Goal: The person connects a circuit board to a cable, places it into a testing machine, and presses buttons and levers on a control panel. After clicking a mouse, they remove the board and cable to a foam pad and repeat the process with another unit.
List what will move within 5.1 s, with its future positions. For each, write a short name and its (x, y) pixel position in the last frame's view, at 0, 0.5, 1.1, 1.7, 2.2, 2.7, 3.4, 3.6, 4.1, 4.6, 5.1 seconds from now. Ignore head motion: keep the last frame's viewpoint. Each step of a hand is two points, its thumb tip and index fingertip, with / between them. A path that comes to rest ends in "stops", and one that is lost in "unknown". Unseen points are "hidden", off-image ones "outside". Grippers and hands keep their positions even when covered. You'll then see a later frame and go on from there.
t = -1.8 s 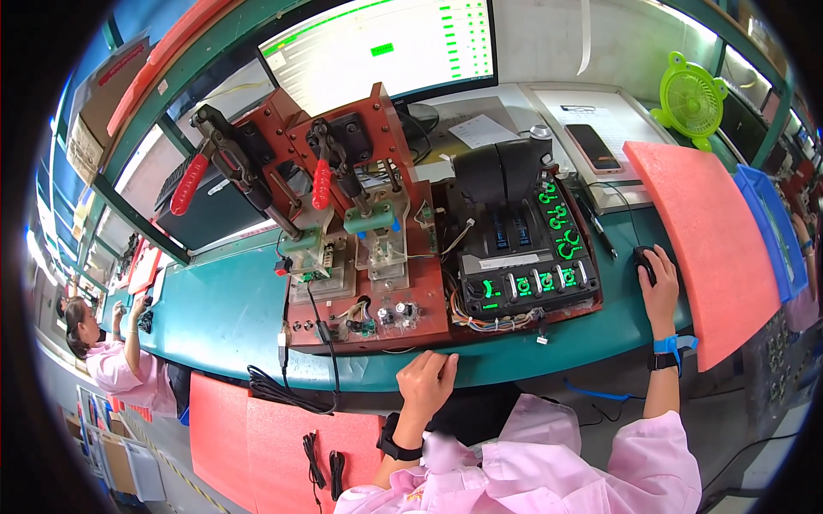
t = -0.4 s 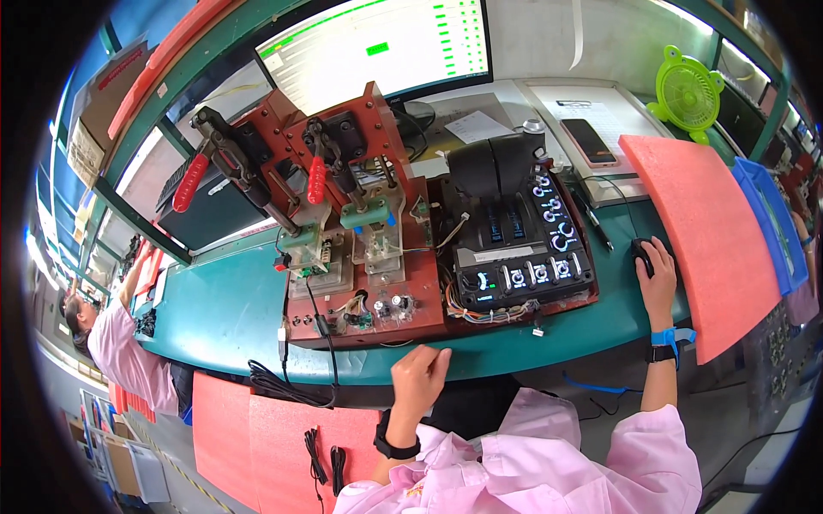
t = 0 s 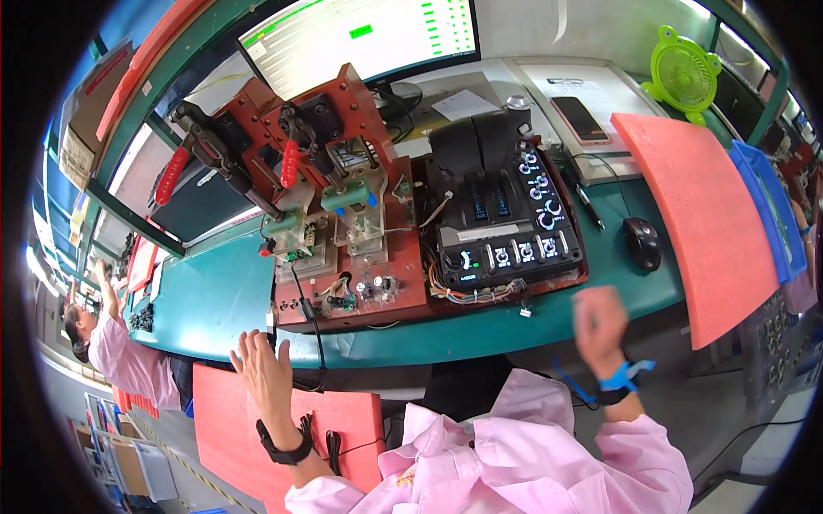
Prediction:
green circuit board with black cable: (307, 308) (310, 308) (318, 303) (341, 298) (297, 302) (352, 378) outside outside (301, 501) (315, 498) (316, 497)
green circuit board with black cable: (307, 430) (307, 430) (307, 430) (307, 430) (307, 430) (307, 430) (307, 430) (307, 430) (307, 430) (307, 430) outside
red-handled toggle clamp lever: (172, 175) (172, 175) (207, 124) hidden hidden hidden hidden hidden hidden hidden hidden
left hand: (275, 337)/(265, 344) (313, 420)/(306, 408) (177, 37)/(185, 31) (291, 259)/(286, 219) (275, 268)/(264, 232) (182, 389)/(129, 414) unknown
right hand: (579, 304)/(578, 302) (359, 389)/(349, 364) (382, 369)/(364, 355) (356, 366)/(330, 319) (372, 387)/(336, 360) (428, 415)/(389, 391) (403, 489)/(383, 485) (352, 444)/(343, 446) (286, 421)/(281, 423) (305, 422)/(289, 420) (324, 426)/(315, 431)

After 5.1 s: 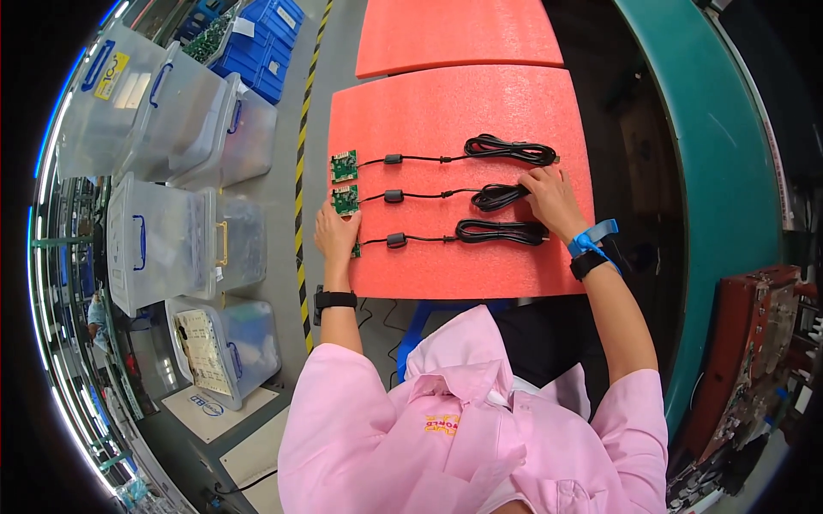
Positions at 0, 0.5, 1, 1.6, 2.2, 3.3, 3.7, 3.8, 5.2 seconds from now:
left hand: (359, 213)/(328, 200) (356, 180)/(327, 174) (351, 182)/(323, 171) (353, 208)/(327, 196) (543, 248)/(543, 242) (661, 427)/(653, 418) (659, 425)/(652, 419) stops
right hand: (531, 197)/(523, 182) (530, 172)/(529, 149) (532, 174)/(534, 157) (525, 203)/(527, 187) outside outside (659, 438)/(649, 442) stops

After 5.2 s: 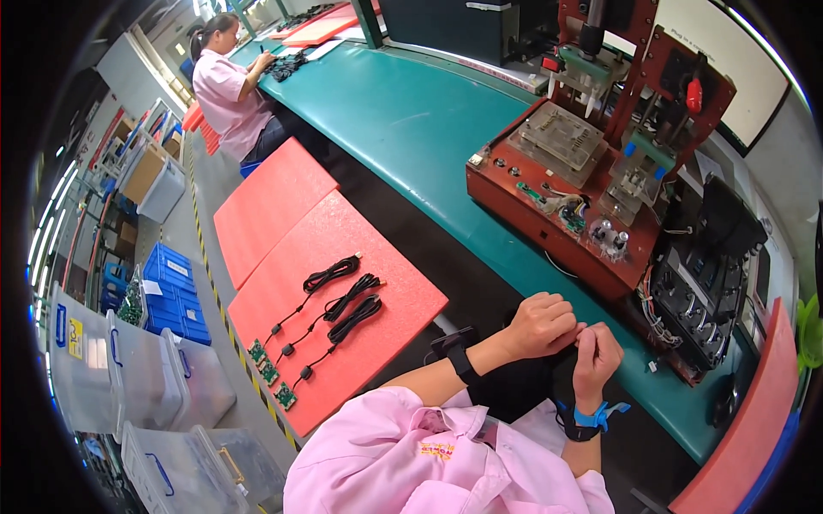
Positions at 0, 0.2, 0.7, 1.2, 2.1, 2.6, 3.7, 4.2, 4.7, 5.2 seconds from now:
left hand: (581, 324)/(557, 329) (579, 326)/(557, 330) (578, 329)/(555, 332) (577, 330)/(555, 332) (577, 329)/(555, 333) (575, 332)/(554, 333) (403, 133)/(383, 125) (399, 130)/(382, 120) (403, 134)/(391, 132) (402, 135)/(390, 132)

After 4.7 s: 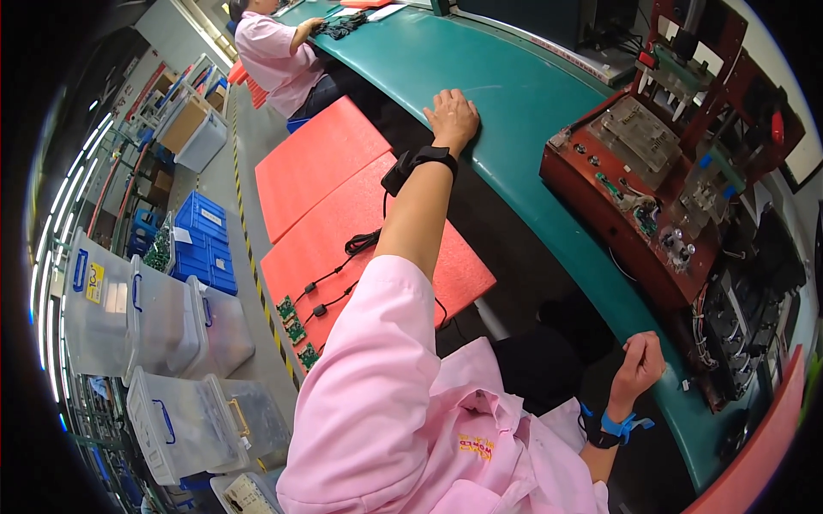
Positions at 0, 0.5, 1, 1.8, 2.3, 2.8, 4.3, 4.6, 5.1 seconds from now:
left hand: (469, 104)/(456, 100) (468, 104)/(455, 100) (467, 103)/(442, 71) (473, 104)/(459, 100) stops

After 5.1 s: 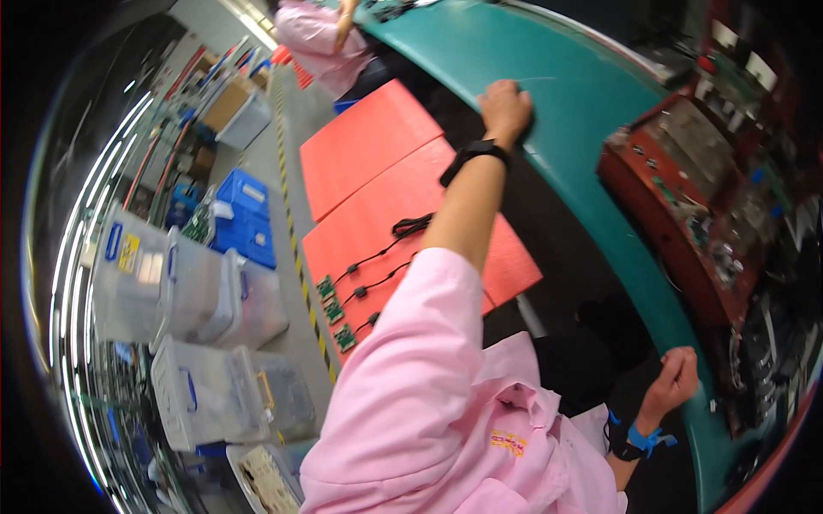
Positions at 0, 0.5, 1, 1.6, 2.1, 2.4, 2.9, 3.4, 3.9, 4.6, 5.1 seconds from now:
bunch of circuit boards with cables: hidden hidden hidden hidden (379, 63) (376, 62) (378, 90) (718, 381) hidden hidden hidden
left hand: (524, 94)/(514, 89) (532, 95)/(520, 89) (524, 92)/(513, 87) (507, 80)/(491, 70) (396, 43)/(352, 51) (373, 33)/(382, 36) (350, 28)/(369, 36) unknown
right hand: (678, 351)/(669, 357) (688, 355)/(677, 366) (680, 356)/(670, 362) (672, 348)/(667, 357) (665, 356)/(663, 363) (664, 357)/(661, 364) (640, 334)/(650, 338) outside/(656, 442) unknown

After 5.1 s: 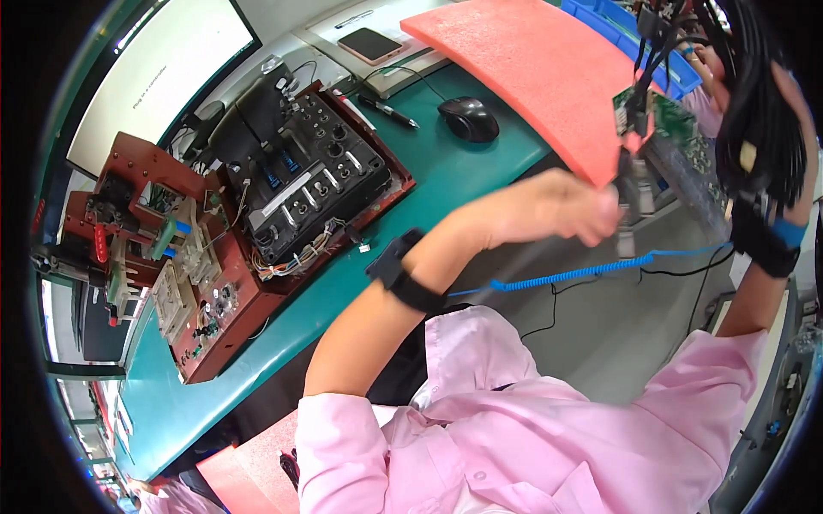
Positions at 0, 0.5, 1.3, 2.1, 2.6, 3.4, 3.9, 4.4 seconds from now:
bunch of circuit boards with cables: (720, 90) outside (552, 60) stops
green circuit board with black cable: hidden hidden outside (389, 381) (277, 417) (262, 402) (231, 397) (191, 352)
left hand: (607, 198)/(609, 217) (397, 265)/(391, 251) (413, 323)/(400, 295) (239, 360)/(275, 275) (209, 375)/(180, 357) (221, 418)/(189, 391) (191, 381)/(156, 350) (166, 320)/(155, 291)
right hand: (768, 68)/(724, 42) outside outside (729, 254)/(683, 158) (316, 428)/(308, 428) (288, 409)/(282, 391) (262, 412)/(262, 402) (232, 409)/(219, 380)

